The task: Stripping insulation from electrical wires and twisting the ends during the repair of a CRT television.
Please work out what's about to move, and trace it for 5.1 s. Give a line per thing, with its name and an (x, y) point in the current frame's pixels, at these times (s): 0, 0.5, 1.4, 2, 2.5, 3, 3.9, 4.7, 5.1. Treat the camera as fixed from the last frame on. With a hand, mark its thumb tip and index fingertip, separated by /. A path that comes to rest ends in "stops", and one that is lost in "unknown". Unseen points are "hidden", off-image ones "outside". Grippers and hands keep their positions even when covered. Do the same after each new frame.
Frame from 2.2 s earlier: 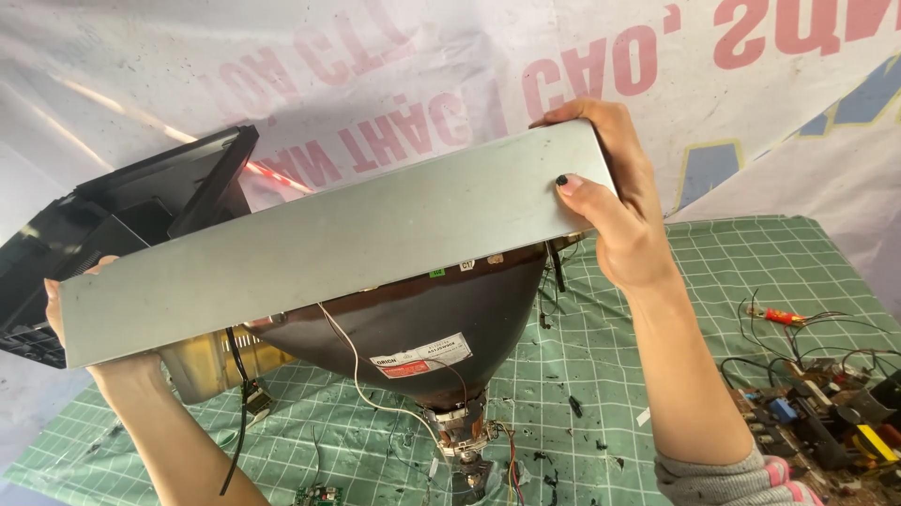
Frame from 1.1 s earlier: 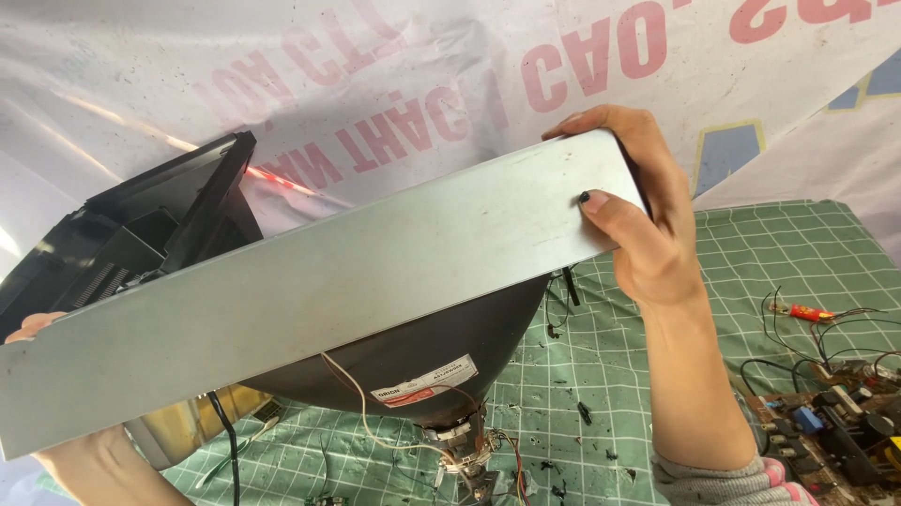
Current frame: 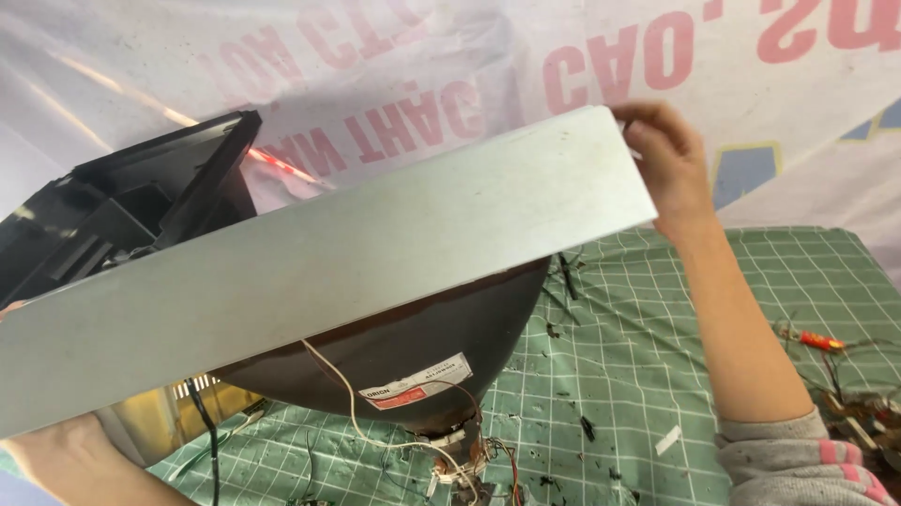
CRT television with silver frame: (359, 309) (377, 298) (363, 313) (353, 328) (360, 315) (374, 301) (427, 318) (391, 351) (391, 351)
multicolored wire harness with white connector: (514, 478) (514, 478) (514, 478) (514, 478) (514, 478) (514, 478) outside outside outside
left hand: outside/(7, 346) outside outside (238, 466)/(188, 434) (211, 434)/(210, 424) (205, 415)/(242, 416) (253, 456)/(291, 467) (395, 504)/(368, 497) outside/(564, 476)
right hand: (633, 136)/(611, 121) (583, 235)/(589, 219) (506, 445)/(506, 426) (508, 429)/(481, 446) (487, 442)/(477, 447) (493, 442)/(498, 452) (538, 437)/(527, 448) (558, 453)/(552, 438) (593, 474)/(574, 452)

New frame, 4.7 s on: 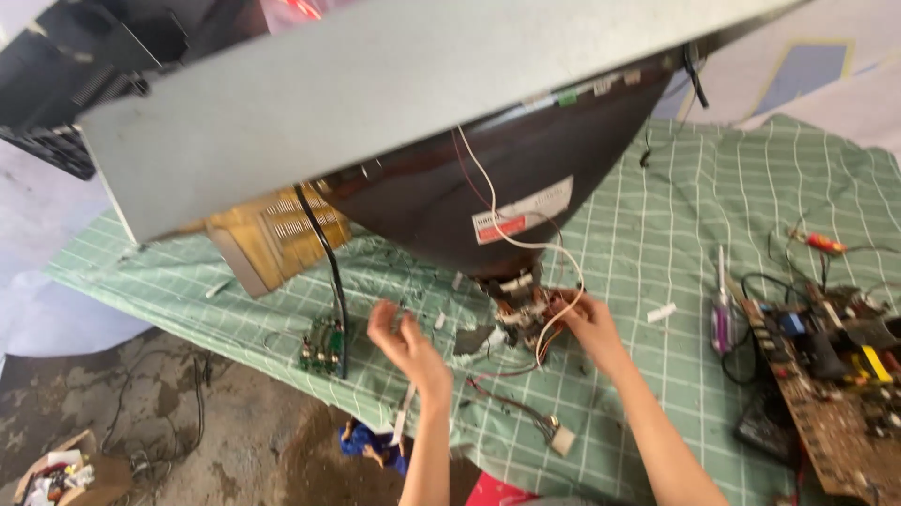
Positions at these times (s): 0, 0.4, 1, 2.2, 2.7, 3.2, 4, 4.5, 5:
multicolored wire harness with white connector: (507, 394) (560, 399) (607, 398) (626, 346) (622, 344) (610, 345) (631, 390) (642, 489) (639, 440)
long white wire: (514, 242) (514, 242) (491, 248) (476, 227) stops
left hand: (406, 314)/(384, 307) (493, 329)/(556, 302) (555, 381)/(582, 396) (583, 388)/(627, 373) (605, 391)/(647, 353) (603, 407)/(640, 369) (598, 373)/(616, 377) (536, 353)/(557, 353) (547, 389)/(585, 406)
right hand: (548, 304)/(545, 294) (577, 316)/(563, 301) (625, 357)/(597, 345) (682, 298)/(679, 276) (665, 308)/(650, 277) (689, 338)/(630, 317) (663, 401)/(650, 405) (671, 499)/(649, 505) (660, 413)/(640, 429)

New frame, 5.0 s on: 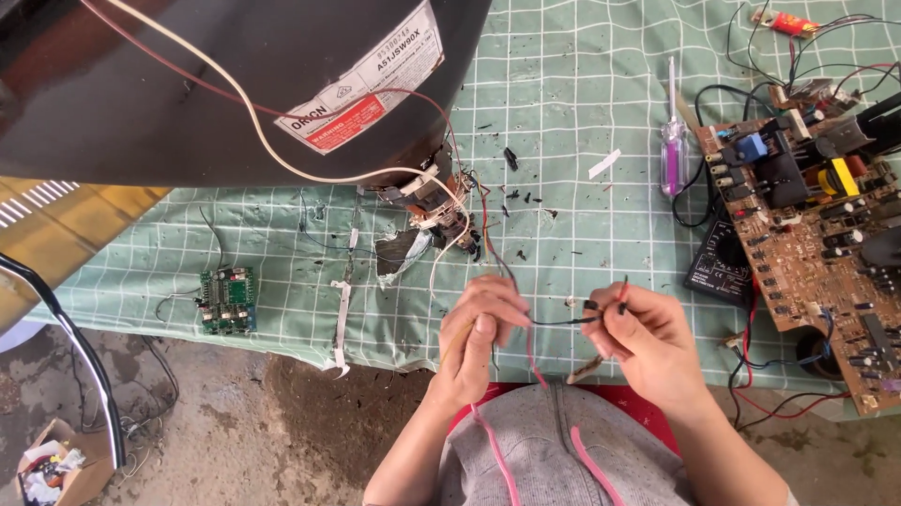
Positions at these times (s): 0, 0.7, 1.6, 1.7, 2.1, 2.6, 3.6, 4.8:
multicolored wire harness with white connector: (591, 323) (705, 277) (652, 363) (621, 382) (592, 407) (603, 369) (647, 360) (556, 374)
left hand: (475, 318)/(525, 320) (390, 312)/(423, 324) (464, 293)/(478, 302) (477, 293)/(486, 303) (478, 277)/(485, 291) (473, 268)/(470, 285) (552, 420)/(510, 317) (516, 361)/(531, 402)
right hand: (610, 309)/(590, 328) (724, 273)/(721, 295) (654, 370)/(649, 381) (620, 398)/(623, 408) (594, 414)/(597, 417) (617, 387)/(622, 396) (664, 368)/(647, 362) (573, 368)/(563, 393)

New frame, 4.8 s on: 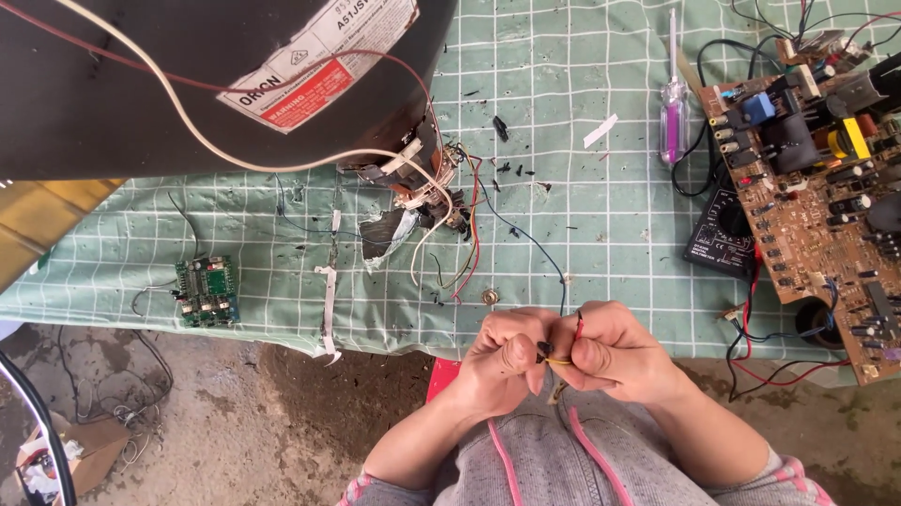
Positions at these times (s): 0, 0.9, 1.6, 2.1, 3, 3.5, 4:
multicolored wire harness with white connector: (560, 358) (560, 343) (628, 295) (622, 301) (536, 317) (542, 309) (557, 309)
left hand: (518, 348)/(534, 388) (514, 336)/(529, 369) (430, 294)/(450, 338) (519, 340)/(517, 322) (533, 323)/(528, 300) (541, 308)/(527, 305) (551, 330)/(554, 276)
right hand: (578, 351)/(567, 376) (578, 324)/(567, 357) (665, 246)/(675, 280) (662, 253)/(653, 294) (544, 328)/(536, 324) (553, 308)/(545, 284) (569, 322)/(556, 311)

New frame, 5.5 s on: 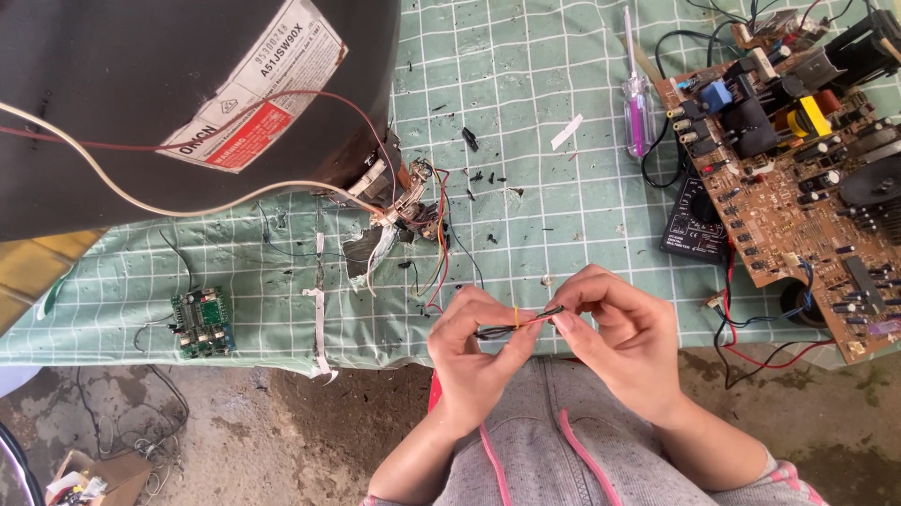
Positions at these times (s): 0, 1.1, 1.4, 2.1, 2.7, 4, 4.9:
multicolored wire harness with white connector: (524, 322) (523, 323) (532, 329) (523, 321) (522, 318) (516, 314) (503, 334)
left hand: (538, 323)/(522, 320) (534, 320)/(526, 312) (539, 327)/(535, 324) (536, 321)/(530, 317) (544, 320)/(539, 311) (443, 299)/(451, 304) (436, 293)/(443, 292)
right hand: (557, 316)/(557, 313) (561, 311)/(552, 309) (562, 323)/(556, 323) (550, 319)/(549, 315) (551, 318)/(552, 320) (634, 272)/(622, 282) (581, 313)/(568, 319)

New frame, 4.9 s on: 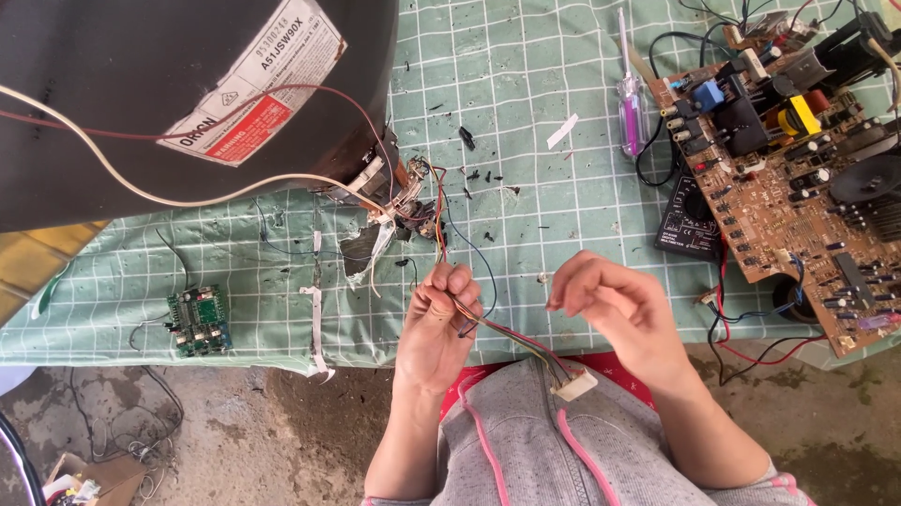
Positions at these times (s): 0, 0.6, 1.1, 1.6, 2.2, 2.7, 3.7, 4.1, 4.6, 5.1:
multicolored wire harness with white connector: (500, 330) (501, 330) (507, 330) (517, 329) (486, 342) (483, 304) (350, 472) stops
long white wire: (169, 202) (169, 202) (169, 202) (169, 202) (169, 202) (169, 202) (221, 180) (268, 225) (283, 112) (303, 126)
thin brown wire: (176, 136) (176, 136) (176, 136) (176, 136) (176, 136) (176, 136) (155, 109) (207, 116) (217, 126) (239, 125)
left hand: (434, 290)/(440, 290) (452, 303)/(459, 316) (464, 312)/(476, 323) (491, 314)/(502, 325) (498, 306)/(509, 296) (512, 269)/(520, 258) (86, 173)/outside (220, 150)/(234, 110) (283, 200)/(304, 158) (372, 238)/(379, 208)
right hand: (577, 309)/(564, 315) (531, 346)/(520, 341) (528, 344)/(528, 343) (531, 334)/(524, 337) (498, 303)/(513, 304) (510, 223)/(523, 248) (375, 202)/(346, 197) (427, 258)/(404, 288) (536, 210)/(497, 234) (605, 229)/(560, 248)

